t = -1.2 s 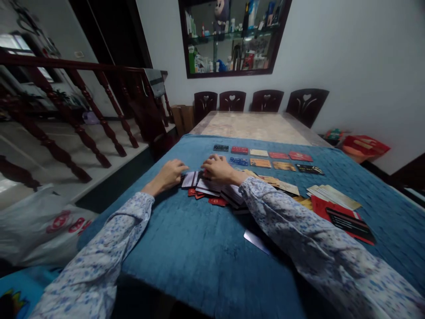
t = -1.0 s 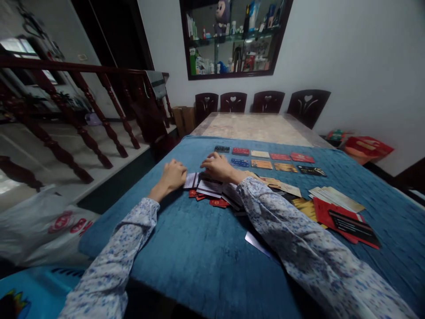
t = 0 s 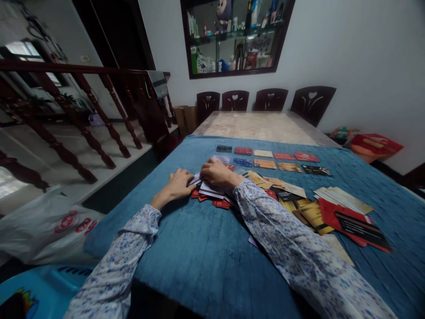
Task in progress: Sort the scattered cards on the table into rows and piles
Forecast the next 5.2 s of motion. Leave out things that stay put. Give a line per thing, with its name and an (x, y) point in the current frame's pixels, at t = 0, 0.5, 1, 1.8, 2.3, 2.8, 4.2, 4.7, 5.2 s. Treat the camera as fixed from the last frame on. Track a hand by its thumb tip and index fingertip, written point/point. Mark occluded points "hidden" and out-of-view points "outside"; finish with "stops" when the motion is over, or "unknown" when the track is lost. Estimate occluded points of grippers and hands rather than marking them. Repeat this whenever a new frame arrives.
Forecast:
lavender card with magnetic stripe: (195, 180) (193, 180) (194, 178) (197, 171) (198, 170) (198, 167) (218, 153) stops
left hand: (195, 185)/(195, 183) (191, 187)/(194, 183) (189, 181)/(194, 181) (189, 173)/(193, 167) (190, 178)/(194, 165) (189, 176)/(190, 163) (208, 159)/(211, 156) (210, 161)/(214, 160) unknown
right hand: (204, 178)/(200, 178) (204, 179)/(199, 180) (203, 177)/(198, 179) (207, 168)/(202, 163) (208, 174)/(201, 164) (208, 173)/(205, 165) (225, 160)/(226, 157) (228, 163)/(229, 160) (228, 163)/(229, 160)

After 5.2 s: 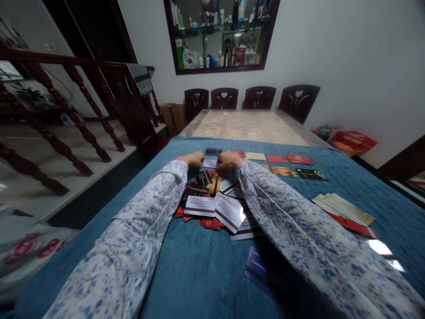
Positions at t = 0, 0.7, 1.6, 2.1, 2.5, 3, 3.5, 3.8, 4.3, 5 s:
black card with white print: (203, 177) (203, 177) (207, 178) (209, 178) (210, 179) (212, 178) (212, 173) (210, 175) stops
right hand: (218, 169)/(219, 165) (218, 169)/(219, 165) (213, 173)/(205, 175) (218, 175)/(212, 175) (221, 177)/(211, 175) (223, 178)/(213, 175) (220, 175)/(215, 175) (221, 175)/(215, 175) (221, 175)/(210, 168) (220, 179)/(211, 168)

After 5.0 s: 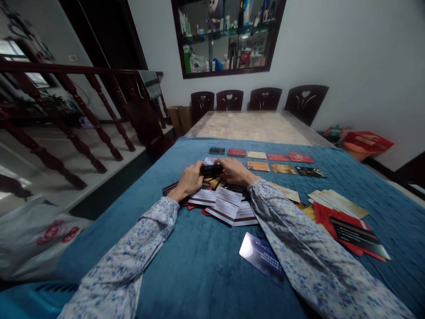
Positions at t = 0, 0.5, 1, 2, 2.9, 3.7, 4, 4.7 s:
black card with white print: (212, 169) (212, 168) (210, 168) (208, 169) (213, 153) (217, 148) stops
left hand: (200, 176)/(205, 167) (200, 176)/(205, 164) (200, 176)/(204, 164) (199, 175)/(202, 167) (203, 161)/(207, 155) (209, 153)/(212, 149) (208, 154)/(212, 149) (208, 155)/(211, 153)
right hand: (222, 175)/(213, 165) (222, 174)/(214, 162) (220, 175)/(216, 161) (217, 176)/(217, 167) (220, 162)/(221, 158) (224, 154)/(223, 150) stops

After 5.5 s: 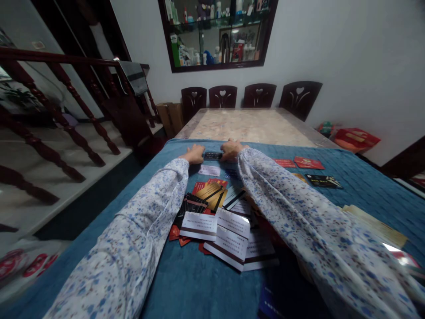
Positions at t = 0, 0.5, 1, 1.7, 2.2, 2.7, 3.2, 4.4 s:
lavender card with magnetic stripe: (199, 226) (199, 226) (199, 226) (199, 226) (196, 224) (195, 225) (196, 226) (198, 202)
left hand: (201, 162)/(206, 155) (191, 167)/(196, 160) (188, 180)/(194, 172) (183, 200)/(193, 196) (188, 227)/(196, 213) (187, 233)/(195, 223) (188, 229)/(188, 230) (185, 202)/(191, 192)
right hand: (220, 162)/(223, 156) (217, 158)/(216, 155) (216, 174)/(214, 170) (215, 200)/(210, 193) (209, 236)/(207, 215) (210, 239)/(208, 221) (213, 228)/(211, 226) (213, 201)/(205, 191)

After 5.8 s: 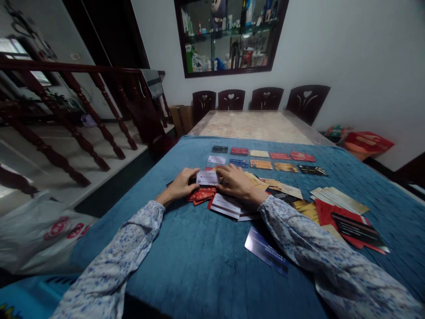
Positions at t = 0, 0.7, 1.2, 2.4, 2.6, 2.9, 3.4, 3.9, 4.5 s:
lavender card with magnetic stripe: (207, 177) (207, 175) (208, 170) (216, 156) stops
left hand: (197, 185)/(203, 172) (197, 183)/(202, 174) (197, 176)/(201, 172) (206, 163)/(211, 160) (206, 163)/(211, 161) (206, 164)/(211, 161) (207, 164)/(212, 160) (205, 164)/(211, 161) (187, 167)/(193, 163)
right hand: (217, 186)/(215, 175) (217, 184)/(216, 175) (218, 180)/(220, 172) (224, 165)/(226, 160) (224, 165)/(226, 161) (224, 165)/(225, 161) (224, 165)/(224, 162) (224, 165)/(224, 162) (221, 161)/(221, 157)

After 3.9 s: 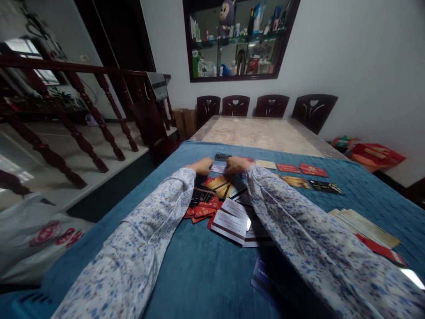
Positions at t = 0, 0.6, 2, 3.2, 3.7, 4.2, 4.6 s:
black card with white print: hidden (185, 195) (178, 193) (182, 189) (180, 182) stops
left hand: (207, 172)/(213, 169) (188, 175)/(194, 170) (176, 200)/(173, 199) (171, 190)/(176, 193) (169, 185)/(172, 182) (173, 187)/(176, 185) (170, 183)/(173, 179)
right hand: (227, 175)/(227, 171) (225, 170)/(224, 165) (186, 194)/(184, 193) (192, 187)/(190, 189) (191, 186)/(189, 185) (189, 182)/(186, 181) (188, 182)/(185, 180)

